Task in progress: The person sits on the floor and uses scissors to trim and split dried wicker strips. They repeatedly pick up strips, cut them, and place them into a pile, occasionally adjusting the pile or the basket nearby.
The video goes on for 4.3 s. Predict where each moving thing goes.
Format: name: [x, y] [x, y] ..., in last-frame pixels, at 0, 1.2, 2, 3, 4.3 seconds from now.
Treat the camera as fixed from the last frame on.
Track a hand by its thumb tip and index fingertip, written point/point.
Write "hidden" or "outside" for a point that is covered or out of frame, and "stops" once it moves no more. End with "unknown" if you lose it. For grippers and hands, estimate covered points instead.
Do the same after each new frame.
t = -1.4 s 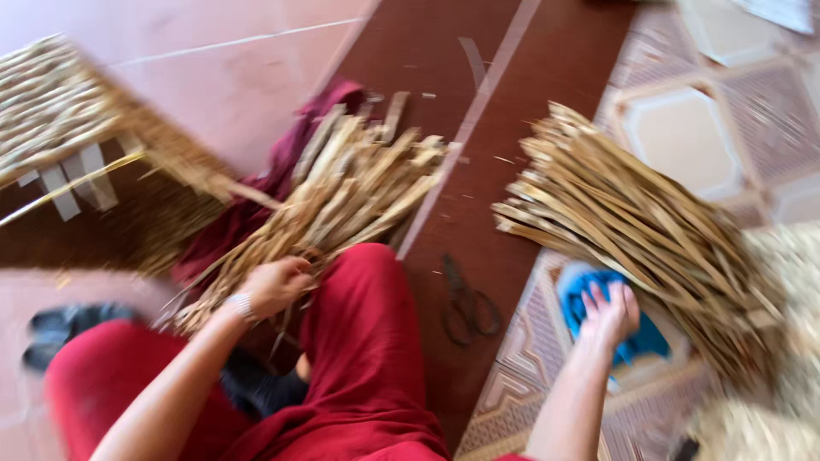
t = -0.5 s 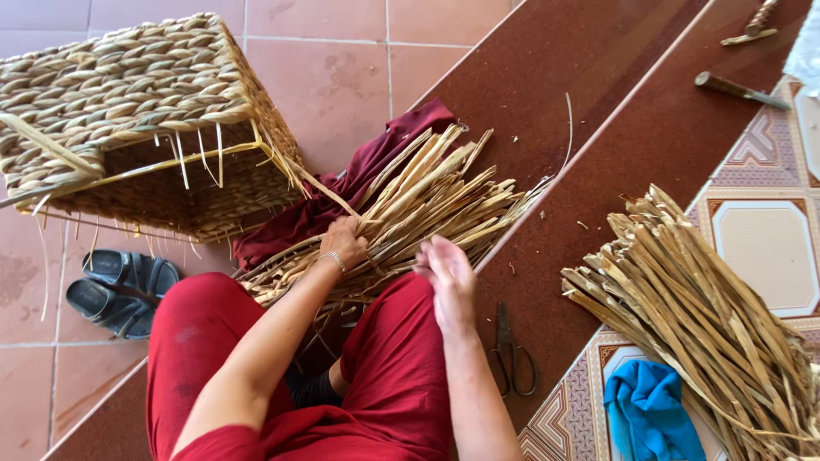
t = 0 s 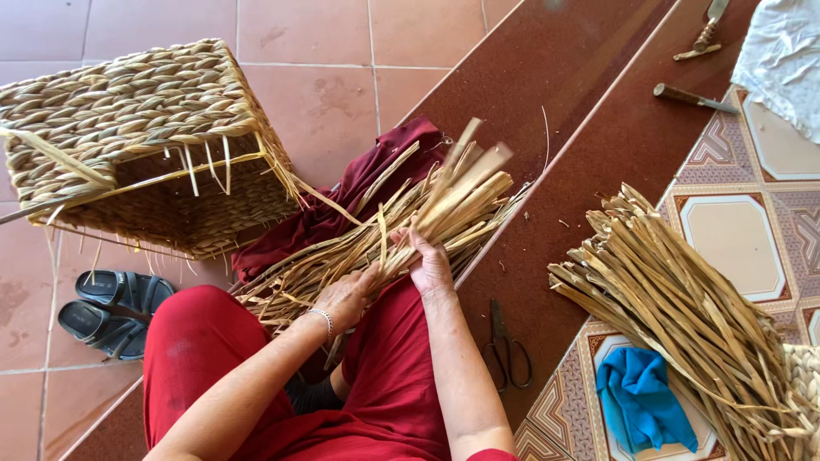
black metal scissors: [502, 346] [502, 346] [502, 346] [502, 346] [459, 365]
bundle of long pale wicker strips: [429, 220] [381, 221] [455, 238] [293, 323] outside
left hand: [368, 299]/[381, 259] [380, 181]/[386, 180] [363, 197]/[365, 191] [345, 315]/[358, 304] outside/[25, 403]
right hand: [413, 228]/[411, 216] [377, 234]/[376, 218] [444, 227]/[427, 215] [387, 379]/[387, 340] outside/[345, 459]

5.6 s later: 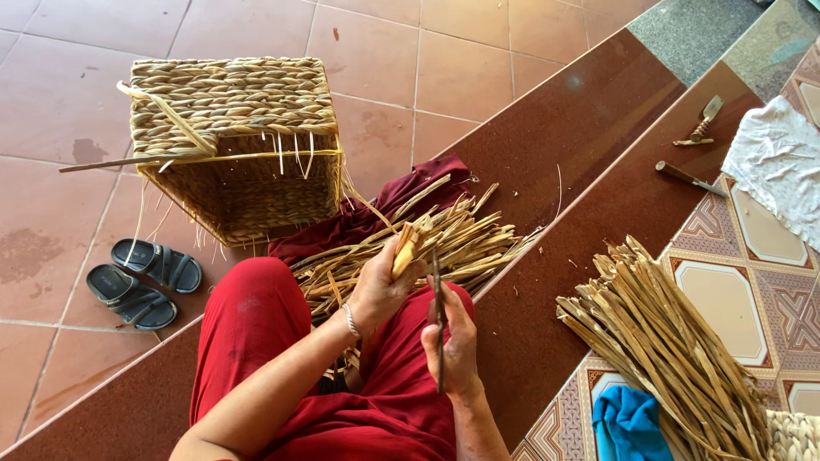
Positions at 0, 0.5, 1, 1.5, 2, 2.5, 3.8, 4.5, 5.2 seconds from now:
black metal scissors: [438, 320] [442, 329] [452, 336] [476, 326] [493, 320] [481, 322] [518, 337] [513, 378] [509, 393]
bundle of long pale wicker strips: [395, 271] [402, 279] [400, 282] [404, 285] [439, 290] [423, 288] [421, 275] [454, 258] [544, 277]
left hand: [422, 268]/[413, 240] [422, 299]/[429, 246] [429, 291]/[427, 291] [433, 284]/[435, 280] [448, 320]/[453, 258] [451, 295]/[451, 288] [460, 290]/[453, 253] [488, 275]/[487, 257] [440, 325]/[452, 283]
right hand: [427, 324]/[437, 279] [429, 325]/[445, 292] [447, 335]/[442, 297] [469, 329]/[464, 303] [478, 300]/[478, 298] [493, 318]/[467, 295] [503, 325]/[524, 320] [506, 373]/[523, 359] [549, 262]/[534, 266]

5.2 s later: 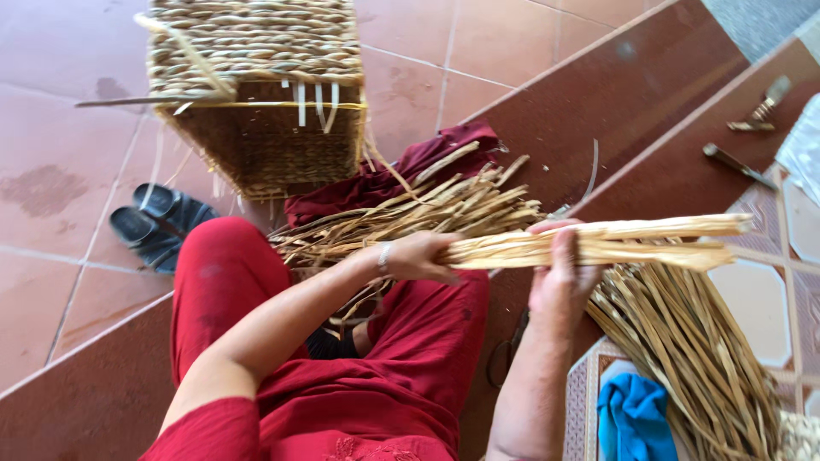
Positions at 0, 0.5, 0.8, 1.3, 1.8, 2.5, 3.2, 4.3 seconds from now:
unfinished woven basket: [259, 90] [259, 90] [259, 90] [259, 90] [259, 90] [259, 90] [296, 89] [283, 76]
bundle of long pale wicker strips: [564, 246] [674, 294] [709, 299] [778, 348] [741, 352] [705, 355] hidden hidden
left hand: [455, 284]/[471, 246] [373, 249]/[369, 242] [372, 260]/[365, 251] [370, 273]/[365, 248] [388, 272]/[386, 262] [415, 272]/[409, 254] [323, 113]/[315, 116] [176, 32]/[162, 19]
right hand: [572, 230]/[555, 234] outside/[804, 320] outside outside unknown

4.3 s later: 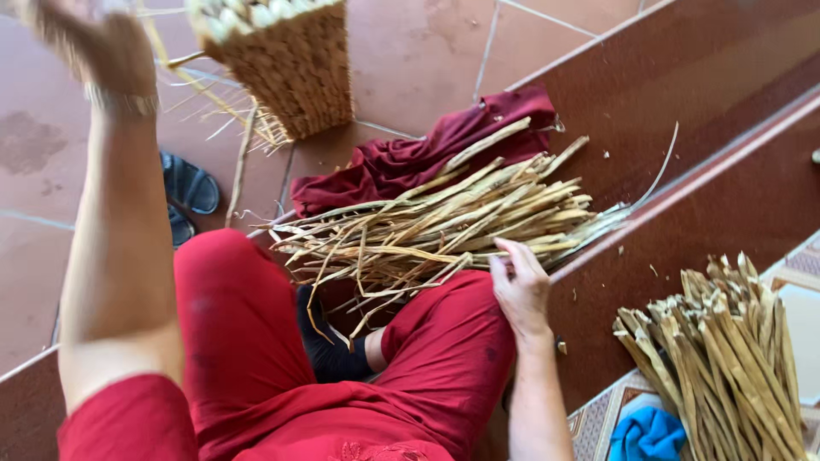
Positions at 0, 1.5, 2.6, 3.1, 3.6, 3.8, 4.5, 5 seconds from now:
maroon cloth: [423, 154] [482, 160] outside [730, 379] [754, 377] stops
bundle of tan wicker strips: hidden hidden hidden [459, 204] [459, 204] [457, 196] [482, 208] [497, 246]
left hand: outside [475, 188]/[489, 174] [469, 226]/[470, 198] [459, 232]/[452, 212] [442, 222]/[433, 203] [443, 216]/[436, 193] [454, 226]/[459, 218] [446, 284]/[473, 268]
right hand: [493, 256]/[499, 239] [477, 239]/[503, 215] outside outside outside [734, 410]/[746, 416] [525, 233]/[517, 228] [519, 231]/[511, 225]

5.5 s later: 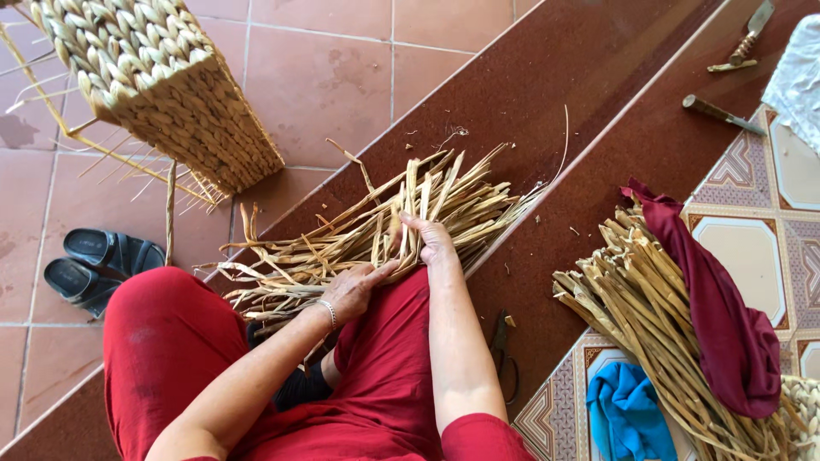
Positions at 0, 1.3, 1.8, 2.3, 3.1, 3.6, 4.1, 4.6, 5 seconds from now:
bundle of tan wicker strips: [410, 228] [352, 255] [294, 284] [291, 290] [290, 303] [281, 318] [283, 329] [282, 331] [273, 329]
left hand: [366, 285]/[397, 261] [321, 240]/[339, 231] [250, 285]/[277, 272] [245, 292]/[284, 275] [259, 315]/[279, 294] [239, 300]/[257, 292] [245, 318]/[278, 300] [272, 336]/[284, 302] [252, 329]/[260, 279]
right hand: [400, 209]/[396, 207] [332, 297]/[337, 258] [276, 328]/[278, 296] [270, 332]/[275, 307] [266, 351]/[271, 327] [280, 351]/[288, 332] [305, 373]/[283, 358] [287, 368]/[282, 333] [303, 354]/[292, 349]

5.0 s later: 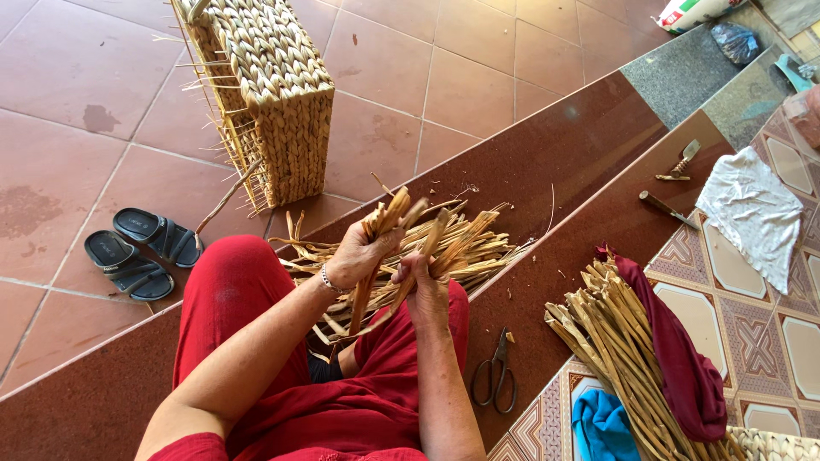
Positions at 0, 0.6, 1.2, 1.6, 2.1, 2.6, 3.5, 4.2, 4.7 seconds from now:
bundle of tan wicker strips: [395, 250] [385, 246] [367, 230] [380, 250] [351, 230] [375, 230] [363, 228] [253, 199] [251, 203]
single thin wicker strip: hidden hidden hidden hidden hidden [420, 262] [401, 245] [365, 217] [385, 214]
left hand: [400, 234]/[407, 209] [390, 223]/[398, 216] [380, 212]/[386, 202] [404, 240]/[410, 210] [374, 221]/[370, 206] [396, 206]/[399, 213] [380, 199]/[387, 205] [220, 158]/[229, 161] [240, 163]/[231, 150]
right hand: [421, 260]/[407, 262] [411, 261]/[389, 273] [418, 253]/[397, 250] [426, 240]/[415, 210] [405, 237]/[401, 228] [427, 249]/[431, 242] [412, 273]/[413, 255] [461, 261]/[461, 253] [489, 260]/[489, 254]

